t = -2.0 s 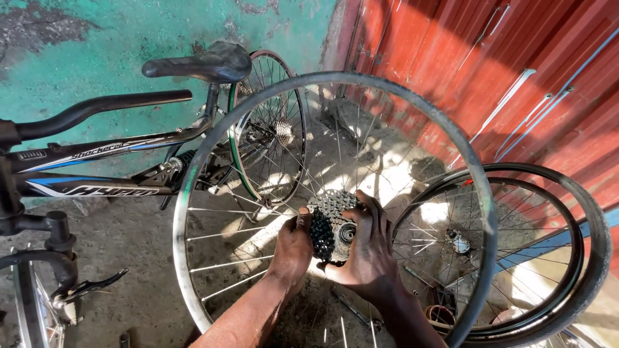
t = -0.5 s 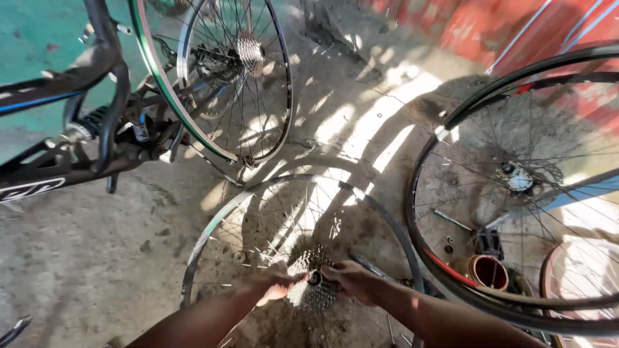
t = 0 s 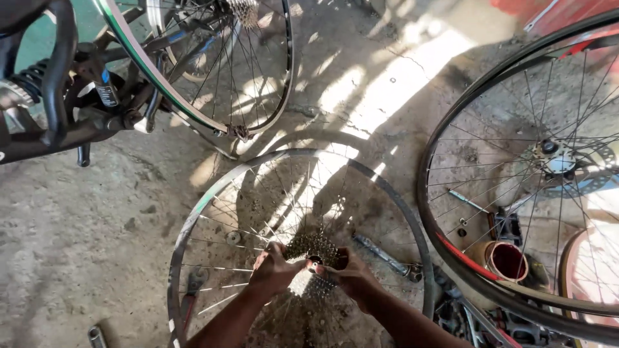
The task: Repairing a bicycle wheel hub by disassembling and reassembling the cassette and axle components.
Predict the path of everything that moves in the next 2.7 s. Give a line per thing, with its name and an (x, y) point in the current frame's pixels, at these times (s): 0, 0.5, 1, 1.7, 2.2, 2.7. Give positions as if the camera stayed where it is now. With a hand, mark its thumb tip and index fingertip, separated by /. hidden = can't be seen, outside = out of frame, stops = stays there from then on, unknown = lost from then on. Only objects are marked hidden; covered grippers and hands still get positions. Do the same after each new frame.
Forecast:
left hand: (311, 259)/(283, 250) (311, 260)/(265, 243) (309, 269)/(269, 246) (298, 257)/(285, 264) (327, 288)/(281, 260) (324, 280)/(283, 257)
right hand: (316, 266)/(332, 252) (313, 279)/(330, 254) (315, 283)/(330, 258) (311, 267)/(329, 251) (309, 265)/(333, 259) (305, 268)/(334, 250)

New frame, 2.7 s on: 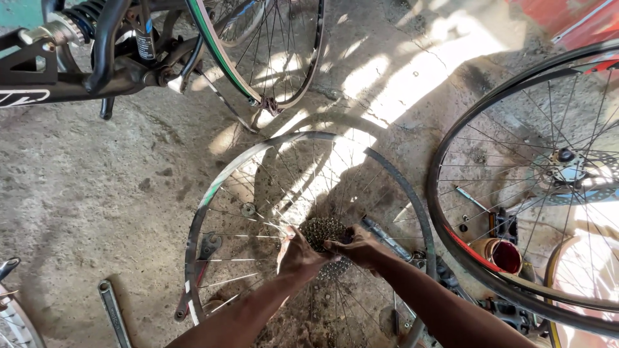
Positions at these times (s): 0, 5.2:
bicycle wheel with blue rim tape and cassette: (313, 251) outside
left hand: (339, 256)/(299, 232) outside

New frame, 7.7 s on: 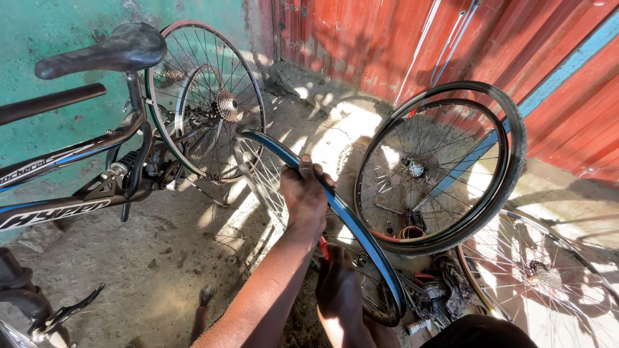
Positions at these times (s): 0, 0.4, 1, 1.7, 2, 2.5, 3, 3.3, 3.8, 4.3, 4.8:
bicycle wheel with blue rim tape and cassette: (319, 227) (318, 231) (323, 236) (303, 235) (304, 235) (303, 237) (304, 235) (302, 235) (304, 235) (306, 235) (300, 233)
red-handled screwdriver: (324, 247) (322, 248) (394, 286) (355, 253) (338, 253) (329, 261) (330, 262) (327, 259) (327, 259) (326, 256) (314, 261)
left hand: (307, 154)/(310, 155) (297, 157)/(309, 169) (298, 164)/(310, 173) (276, 179)/(276, 194) (275, 184)/(275, 200) (274, 181)/(278, 201) (280, 185)/(278, 203) (280, 185)/(280, 202) (282, 184)/(282, 200) (284, 183)/(282, 203) (280, 191)/(288, 207)
right hand: (323, 257)/(324, 246) (320, 262)/(323, 252) (478, 345)/(459, 321) (368, 269)/(353, 252) (348, 269)/(337, 256) (332, 283)/(325, 263) (329, 287)/(323, 266) (330, 286)/(324, 264) (331, 284)/(328, 264) (325, 276)/(322, 257) (313, 305)/(306, 277)

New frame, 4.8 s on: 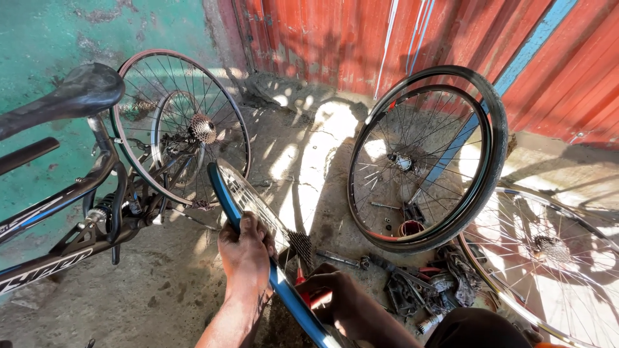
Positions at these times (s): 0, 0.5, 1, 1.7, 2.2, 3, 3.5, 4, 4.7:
bicycle wheel with blue rim tape and cassette: (276, 253) (276, 254) (284, 249) (291, 249) (289, 248) (276, 245) (256, 233) (253, 218) (266, 227)
red-handled screwdriver: (300, 277) (295, 279) (298, 281) (303, 302) (300, 302) (348, 255) (361, 200) (357, 177) (355, 192)
left hand: (250, 212)/(258, 229) (250, 213)/(261, 228) (271, 213)/(283, 227) (287, 204)/(292, 220) (282, 207)/(287, 230) (267, 218)/(271, 220) (239, 238)/(238, 214) (121, 264)/(143, 231) (286, 286)/(243, 291)
right hand: (303, 325)/(293, 295) (305, 281)/(299, 287) (306, 282)/(306, 280) (315, 286)/(310, 293) (301, 313)/(290, 288) (336, 277)/(351, 265) (344, 215)/(336, 218) (332, 191)/(324, 185) (331, 201)/(317, 214)

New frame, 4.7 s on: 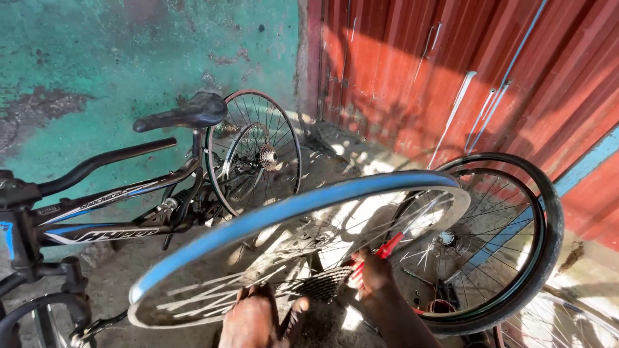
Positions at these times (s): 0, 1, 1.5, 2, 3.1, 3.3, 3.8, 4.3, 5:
bicycle wheel with blue rim tape and cassette: (302, 253) (308, 209) (326, 212) (282, 228) (285, 246) (286, 245) (279, 245) (279, 246) (284, 242)
red-handled screwdriver: (389, 246) (404, 252) (417, 252) (387, 228) (409, 212) (379, 230) (347, 254) (342, 251) (326, 221)
small black sprocket stack: hidden hidden hidden (270, 247) (274, 268) (268, 272) (263, 270) (263, 269) (273, 271)
thin metal spacer ring: hidden hidden hidden hidden (304, 253) (303, 259) (297, 262) (299, 263) (261, 254)
left hand: (307, 310)/(268, 304) (300, 244)/(278, 242) (320, 277)/(286, 215) (283, 243)/(268, 230) (291, 247)/(265, 277) (288, 246)/(265, 270) (288, 249)/(248, 274) (290, 251)/(252, 273) (298, 251)/(258, 275)
right hand: (364, 248)/(348, 257) (377, 237)/(355, 250) (387, 240)/(362, 252) (359, 227)/(332, 237) (465, 198)/(434, 173) (426, 214)/(417, 237) (384, 244)/(386, 273) (383, 245)/(389, 268) (347, 229)/(311, 232)

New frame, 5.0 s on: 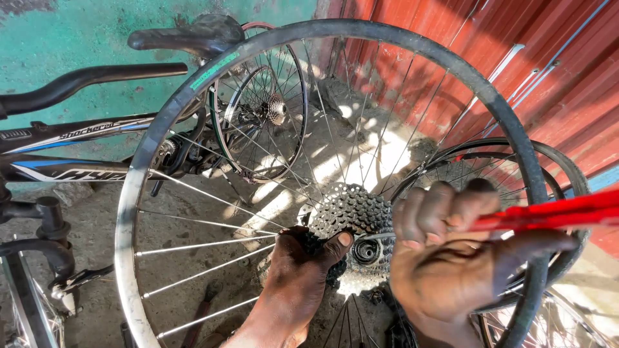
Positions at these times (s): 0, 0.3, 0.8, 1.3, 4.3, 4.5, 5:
bicycle wheel with blue rim tape and cassette: (337, 220) (332, 230) (326, 234) (329, 236) (366, 280) (368, 279) (347, 273)
red-handled screwdriver: (493, 222) (491, 201) (468, 181) (506, 192) (443, 327) (467, 268) (378, 237)
small black sprocket stack: (321, 253) (320, 257) (317, 259) (314, 256) (336, 270) (336, 270) (318, 274)
thin metal spacer ring: (367, 250) (368, 253) (361, 256) (359, 254) (376, 264) (377, 265) (362, 270)
left hand: (352, 232)/(304, 256) (355, 238)/(323, 263) (349, 237)/(314, 265) (346, 238)/(306, 269) (367, 292)/(302, 263) (343, 308)/(357, 279) (341, 308)/(280, 262)
right hand: (555, 246)/(450, 231) (527, 210)/(447, 225) (498, 187)/(430, 213) (555, 188)/(479, 218) (476, 342)/outside (430, 320)/(432, 294) (372, 280)/(373, 256)

